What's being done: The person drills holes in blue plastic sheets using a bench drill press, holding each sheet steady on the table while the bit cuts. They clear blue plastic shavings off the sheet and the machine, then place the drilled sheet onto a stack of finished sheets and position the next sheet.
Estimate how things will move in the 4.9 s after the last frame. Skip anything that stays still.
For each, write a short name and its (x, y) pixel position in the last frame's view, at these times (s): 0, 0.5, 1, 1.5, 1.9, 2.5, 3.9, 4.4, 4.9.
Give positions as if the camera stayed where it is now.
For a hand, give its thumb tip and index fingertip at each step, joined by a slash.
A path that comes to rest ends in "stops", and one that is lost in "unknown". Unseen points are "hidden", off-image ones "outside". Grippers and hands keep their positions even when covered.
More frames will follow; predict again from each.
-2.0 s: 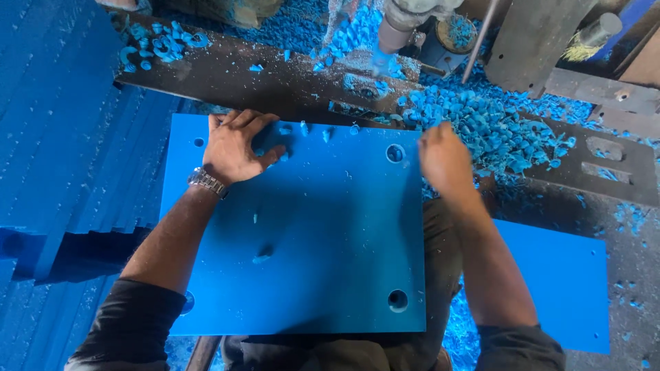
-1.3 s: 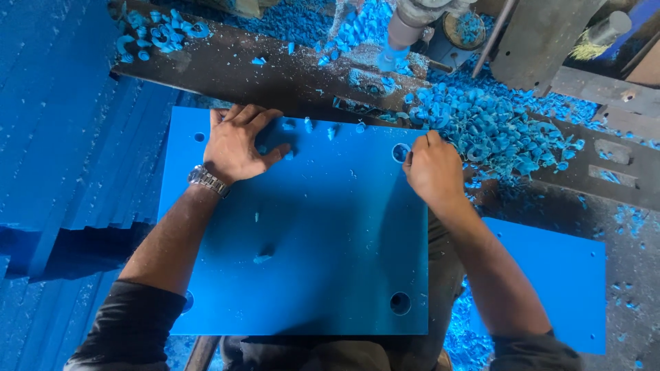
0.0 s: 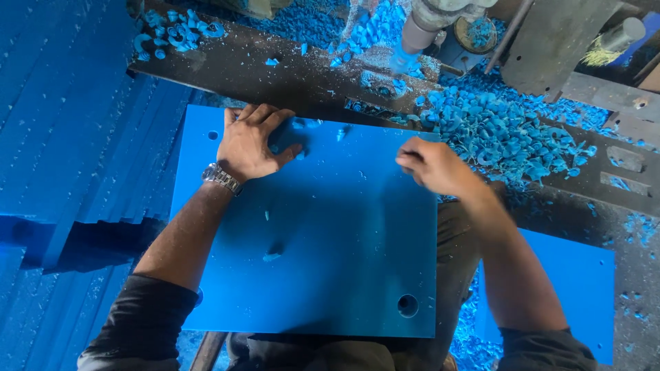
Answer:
blue plastic sheet with corner holes: (307, 224) (305, 222) (290, 237) (298, 234) (282, 215) (261, 188) (266, 187) (299, 182) (285, 221)
spoked metal drill press feed handle: (510, 33) (510, 33) (510, 33) (510, 33) (510, 33) (510, 33) (538, 15) (554, 10) outside
left hand: (296, 150)/(290, 112) (298, 147)/(289, 109) (490, 284)/(503, 274) (280, 364)/(297, 327) (215, 316)/(196, 280) (193, 239)/(134, 211) (182, 214)/(145, 174) (221, 198)/(190, 155) (203, 234)/(173, 189)
right hand: (403, 154)/(407, 152) (465, 130)/(458, 138) (492, 186)/(485, 179) (422, 201)/(428, 198) (407, 181)/(407, 185) (446, 229)/(442, 225) (512, 24)/(523, 1) (518, 19)/outside (531, 12)/outside

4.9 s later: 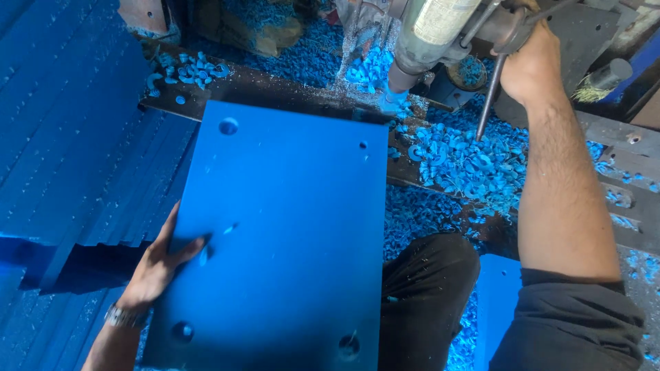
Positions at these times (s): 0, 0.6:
blue plastic sheet with corner holes: (280, 237) (335, 194)
left hand: (200, 244)/(177, 202) (258, 184)/(240, 156)

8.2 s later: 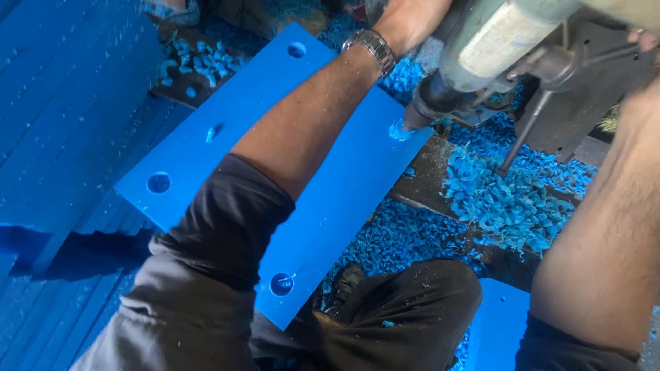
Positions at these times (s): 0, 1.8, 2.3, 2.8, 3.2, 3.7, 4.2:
blue plastic sheet with corner holes: (280, 165) (294, 168) (299, 173) stops
left hand: outside/(441, 4) (397, 160)/(381, 114) unknown

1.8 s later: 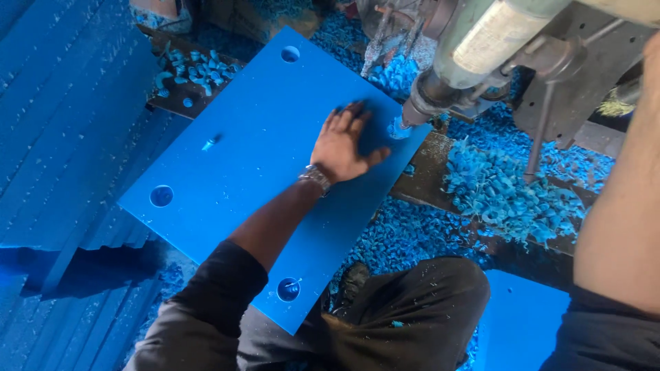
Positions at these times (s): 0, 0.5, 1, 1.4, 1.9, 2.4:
spoked metal drill press feed handle: hidden hidden (556, 43) (550, 54) (543, 49) (551, 47)

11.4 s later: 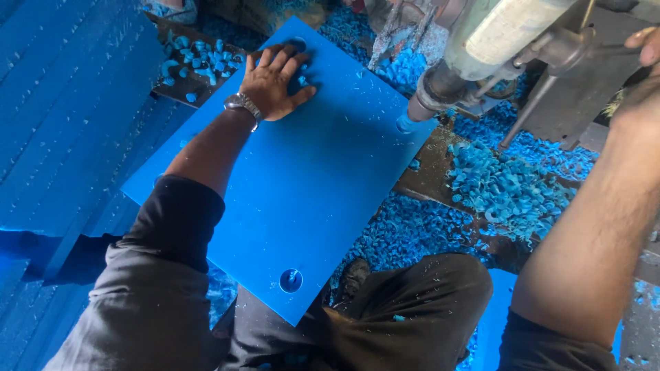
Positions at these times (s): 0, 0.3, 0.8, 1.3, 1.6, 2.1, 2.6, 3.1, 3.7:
blue plastic sheet with corner holes: (287, 165) (288, 165) (294, 167) (297, 170) (299, 170) (313, 169) (317, 170) (330, 174) (342, 181)
spoked metal drill press feed handle: (567, 52) (566, 45) (565, 42) (565, 40) (559, 36) (559, 28) (563, 20) (563, 17) (563, 13)
left hand: (313, 93)/(305, 53) (313, 92)/(301, 52) (314, 91)/(297, 55) (316, 96)/(297, 58) (317, 98)/(297, 60) (316, 102)/(293, 62) (320, 110)/(292, 66) (322, 111)/(292, 75) (323, 106)/(292, 81)

